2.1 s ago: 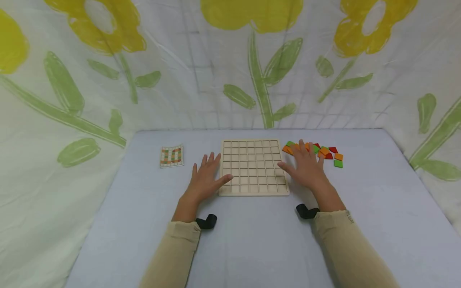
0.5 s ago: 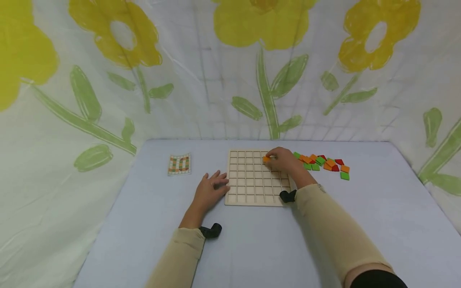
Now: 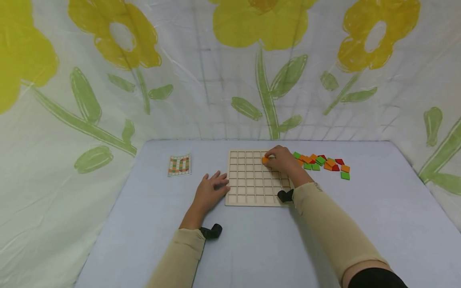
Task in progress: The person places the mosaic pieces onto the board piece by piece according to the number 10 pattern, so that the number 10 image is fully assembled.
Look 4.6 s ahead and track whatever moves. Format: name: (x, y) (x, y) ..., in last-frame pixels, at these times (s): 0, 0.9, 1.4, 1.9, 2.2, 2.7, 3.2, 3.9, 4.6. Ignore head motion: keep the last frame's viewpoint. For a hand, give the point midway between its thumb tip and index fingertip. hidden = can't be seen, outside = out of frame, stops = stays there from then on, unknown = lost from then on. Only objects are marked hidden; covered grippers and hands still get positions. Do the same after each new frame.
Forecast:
green square tile: (321, 161) (321, 161) (321, 161) (320, 160) (320, 160) (321, 160) (290, 161) (282, 164) (274, 168)
right hand: (262, 160) (288, 152) (316, 156) (318, 161) (318, 161) (318, 161) (287, 161) unknown

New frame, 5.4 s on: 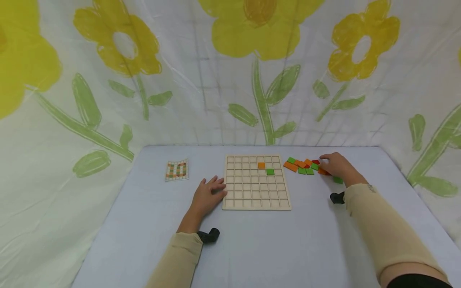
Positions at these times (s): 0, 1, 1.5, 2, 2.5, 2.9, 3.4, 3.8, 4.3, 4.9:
red quarter-circle tile: (316, 162) (313, 160) (296, 156) (274, 159) (268, 163) stops
right hand: (317, 162) (312, 162) (294, 155) (271, 157) (264, 161) (263, 160) (266, 160) (287, 156) (302, 158) (299, 165)

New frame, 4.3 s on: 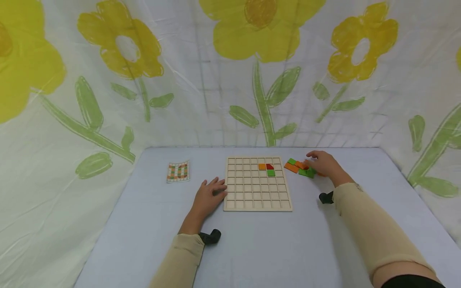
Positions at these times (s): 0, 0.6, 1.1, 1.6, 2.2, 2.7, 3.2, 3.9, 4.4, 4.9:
orange square tile: (301, 165) (301, 165) (302, 165) (283, 169) (273, 179) stops
green square tile: (310, 174) (310, 174) (310, 174) (310, 174) (310, 174) (310, 174) (310, 174) (310, 174) (307, 176) (283, 180)
right hand: (302, 159) (300, 166) (300, 166) (279, 170) (269, 181) (271, 179) (294, 172) (307, 177) (306, 178) (282, 182)

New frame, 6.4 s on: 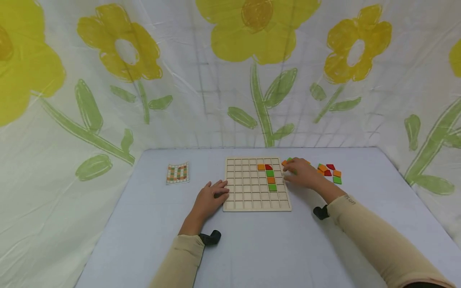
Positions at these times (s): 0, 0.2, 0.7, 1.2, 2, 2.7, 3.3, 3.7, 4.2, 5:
red quarter-circle tile: hidden hidden (304, 168) (306, 170) (305, 171) (275, 192) stops
right hand: (281, 176) (291, 169) (300, 171) (302, 173) (300, 176) (270, 197) (268, 198) (269, 198) (285, 175) (286, 171)

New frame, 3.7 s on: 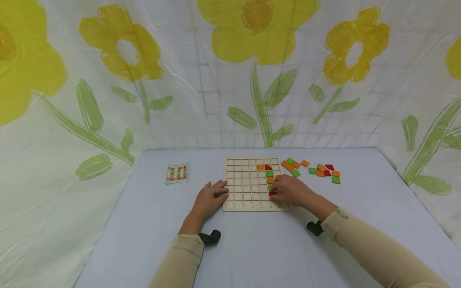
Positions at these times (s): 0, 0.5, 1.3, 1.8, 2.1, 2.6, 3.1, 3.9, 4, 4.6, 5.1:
orange square tile: (290, 168) (290, 168) (290, 168) (289, 172) (286, 172) (265, 190) (264, 195) stops
right hand: (268, 198) (284, 175) (286, 171) (286, 173) (282, 173) (262, 192) (261, 196) (262, 193) (264, 190) (311, 168) (327, 169)

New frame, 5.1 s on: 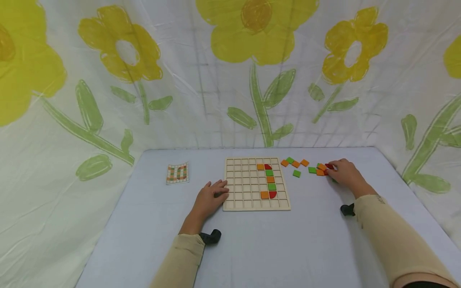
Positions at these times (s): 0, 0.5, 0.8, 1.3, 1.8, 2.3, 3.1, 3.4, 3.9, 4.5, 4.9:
red quarter-circle tile: (329, 166) (330, 167) (331, 169) (323, 168) (273, 179) (256, 192) stops
right hand: (326, 168) (326, 171) (324, 172) (316, 169) (268, 182) (252, 193) (251, 196) (251, 196) (260, 191) (294, 172) (297, 174)

